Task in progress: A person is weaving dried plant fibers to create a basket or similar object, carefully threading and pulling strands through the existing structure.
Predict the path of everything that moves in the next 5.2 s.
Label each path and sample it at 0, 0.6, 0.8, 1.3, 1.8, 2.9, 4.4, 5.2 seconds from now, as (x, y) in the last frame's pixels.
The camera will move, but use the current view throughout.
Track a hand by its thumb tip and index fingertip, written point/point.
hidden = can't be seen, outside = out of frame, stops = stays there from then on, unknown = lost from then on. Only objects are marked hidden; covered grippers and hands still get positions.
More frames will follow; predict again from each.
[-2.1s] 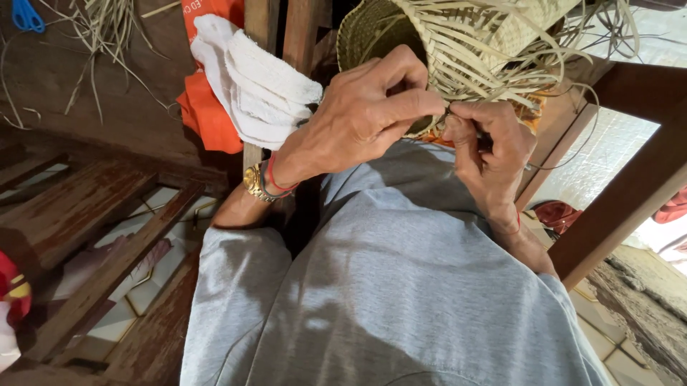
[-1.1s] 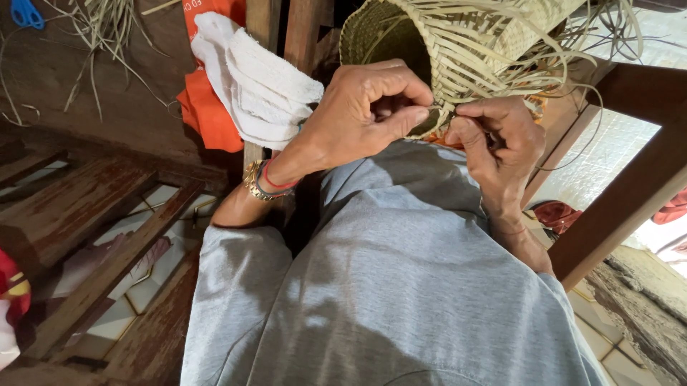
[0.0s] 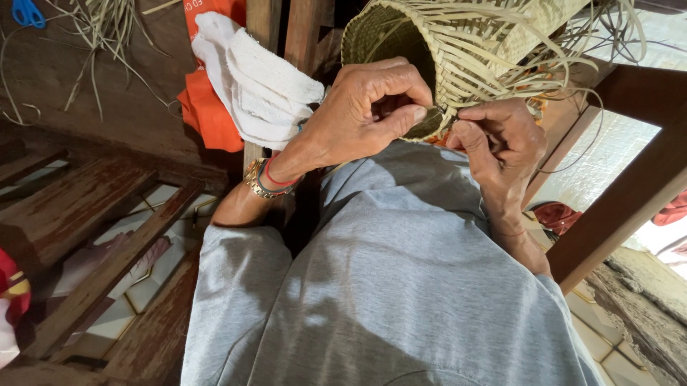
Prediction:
small metal weaving knife: (451, 112) (452, 111) (451, 111) (490, 143) (529, 174) (533, 191) (523, 183) (512, 168)
left hand: (420, 107)/(423, 115) (423, 106)/(421, 117) (423, 105)/(425, 116) (436, 110)/(419, 118) (444, 117)/(421, 119) (423, 77)/(404, 99) (426, 96)/(395, 116) (419, 82)/(403, 108)
right hand: (462, 116)/(469, 115) (460, 116)/(468, 115) (461, 116)/(468, 115) (464, 120)/(459, 125) (469, 125)/(454, 126) (489, 132)/(467, 114) (469, 126)/(438, 110) (448, 116)/(445, 108)

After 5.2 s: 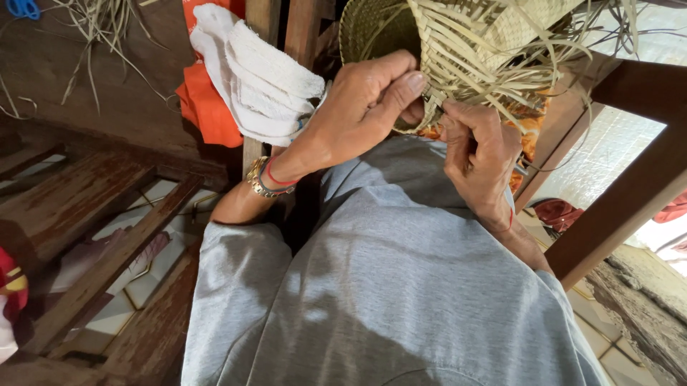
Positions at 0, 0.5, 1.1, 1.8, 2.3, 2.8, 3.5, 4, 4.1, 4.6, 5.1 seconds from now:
woven fiber basket: (451, 41) (453, 43) (461, 44) (448, 35) (448, 35) (448, 35) (448, 35) (448, 35) (448, 35) (439, 28) (446, 28)
small metal weaving knife: (517, 168) (522, 165) (527, 167) hidden hidden (435, 120) (435, 120) (425, 109) (424, 108) (418, 102) (434, 102)
long dried fiber strip: hidden (340, 171) (359, 172) (511, 191) (489, 182) (468, 172) (499, 160) (431, 204) (415, 208) (340, 155) (356, 161)
left hand: (423, 80)/(406, 105) (424, 97)/(414, 114) (433, 82)/(434, 108) (438, 143)/(443, 148) (467, 172)/(474, 174) (451, 172)/(453, 181) (462, 171)/(464, 175) (456, 162)/(468, 149) (445, 151)/(453, 142) (399, 75)/(389, 83) (410, 91)/(395, 98)
right hand: (452, 114)/(449, 106) (453, 116)/(456, 109) (463, 115)/(463, 108) (469, 141)/(459, 135) (453, 172)/(459, 195) (503, 199)/(470, 170) (525, 172)/(504, 129) (444, 157)/(476, 194) (450, 162)/(441, 162) (402, 103)/(428, 88) (445, 101)/(447, 100)

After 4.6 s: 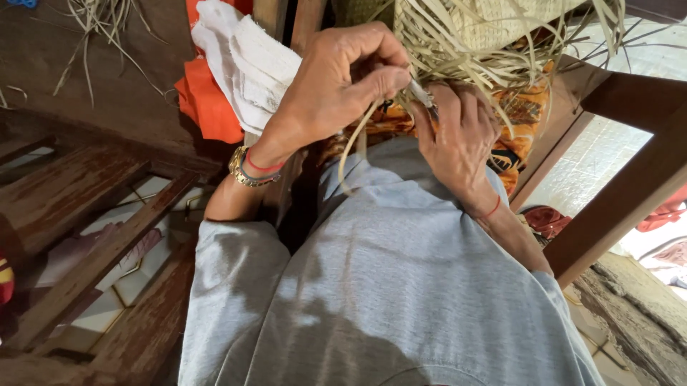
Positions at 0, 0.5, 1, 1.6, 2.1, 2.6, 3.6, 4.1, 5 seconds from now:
woven fiber basket: (453, 27) (457, 28) (457, 35) (453, 40) (456, 40) stops
small metal weaving knife: (425, 101) (443, 100) (448, 107) (446, 110) (449, 112) stops
long dried fiber strip: (349, 150) (365, 157) (363, 164) (359, 167) (361, 167) (360, 165) (360, 164) (360, 165) (344, 172)
left hand: (410, 73)/(400, 80) (420, 89)/(406, 95) (414, 93)/(407, 102) (420, 101)/(409, 107) (424, 102)/(412, 109) (428, 101)/(416, 108) (427, 103)/(414, 109) (429, 104)/(420, 109) (426, 107)/(421, 102)
right hand: (407, 102)/(433, 89) (450, 102)/(453, 101) (455, 105)/(457, 106) (453, 106)/(454, 113) (453, 111)/(457, 114) (456, 111)/(459, 115) (456, 113)/(461, 114) (456, 115)/(459, 115) (451, 109)/(455, 116)

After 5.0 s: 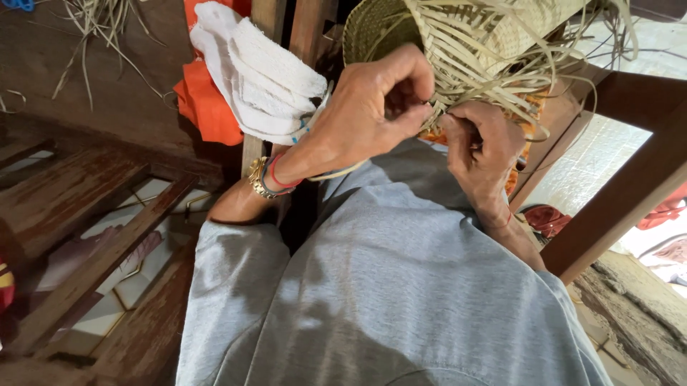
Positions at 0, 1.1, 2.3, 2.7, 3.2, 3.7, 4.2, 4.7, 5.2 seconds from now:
woven fiber basket: (456, 43) (464, 56) (446, 35) (450, 35) (464, 26) (460, 24) (452, 22) (452, 24) (460, 25)
small metal weaving knife: (451, 116) (528, 200) hidden (537, 156) (531, 161) (527, 166) (523, 169) (522, 171) (494, 163)
long dried fiber strip: (343, 173) (338, 152) hidden (596, 125) (608, 130) (578, 157) (445, 183) (446, 189) (454, 147)
left hand: (424, 107)/(419, 102) (433, 108)/(415, 128) (412, 67)/(385, 86) (423, 75)/(400, 99) (440, 79)/(417, 74) (423, 58)/(417, 59) (415, 50)/(409, 53) (399, 39)/(391, 65) (399, 38)/(386, 70)
right hand: (449, 110)/(453, 117) (489, 145)/(452, 126) unknown

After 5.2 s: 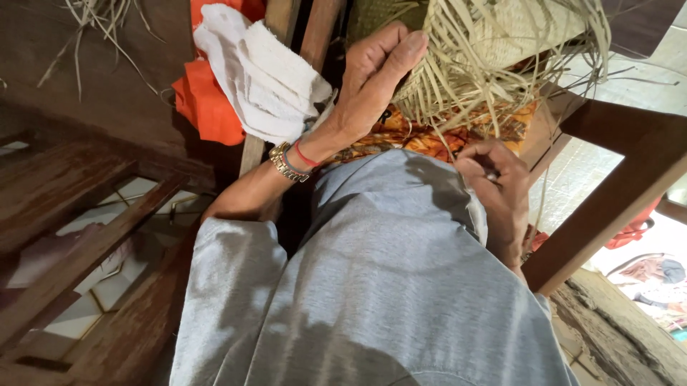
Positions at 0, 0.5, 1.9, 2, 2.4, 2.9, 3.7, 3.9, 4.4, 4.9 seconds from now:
woven fiber basket: (472, 38) (476, 47) (529, 111) (543, 107) (511, 98) (509, 93) (506, 84) (510, 89) (512, 88) (512, 83)
small metal weaving knife: (488, 172) (452, 155) (575, 244) (582, 244) (546, 170) (477, 156) (480, 153) (475, 163) (499, 80) (489, 91)
left hand: (416, 44)/(399, 75) (433, 72)/(424, 96) (466, 185)/(469, 197) (459, 182)/(472, 193) (450, 146)/(424, 155) (454, 136)/(444, 145) (448, 119)/(422, 78) (454, 119)/(450, 87) (445, 99)/(440, 69) (429, 78)/(435, 44)
right hand: (461, 164)/(458, 163) (442, 162)/(463, 180) (576, 235)/(551, 218) (576, 235)/(553, 233) (541, 185)/(542, 162) (483, 166)/(480, 159) (481, 162)/(485, 156) (479, 171)/(485, 173) (509, 87)/(503, 79) (496, 102)/(492, 97)

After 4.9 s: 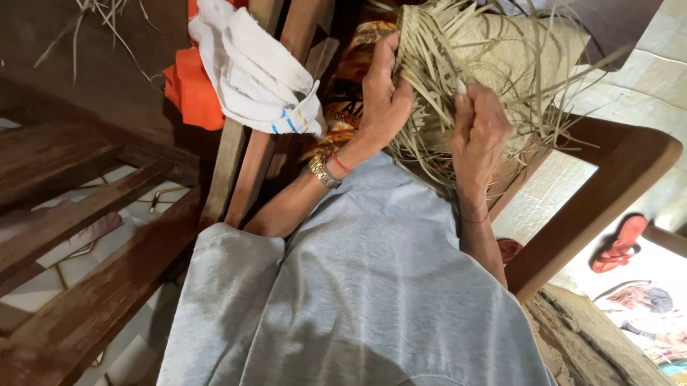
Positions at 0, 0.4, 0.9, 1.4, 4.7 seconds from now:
woven fiber basket: (483, 80) (486, 79) (490, 80) (487, 72) (478, 66)
small metal weaving knife: (459, 86) (417, 154) (424, 115) (423, 114) (511, 110)
left hand: (405, 73)/(410, 38) (410, 69)/(412, 44) (418, 57)/(412, 20) (415, 42)/(427, 40) unknown
right hand: (465, 97)/(463, 94) (437, 152)/(421, 150) (429, 119)/(429, 123) (427, 118)/(429, 122) (499, 109)/(484, 112)

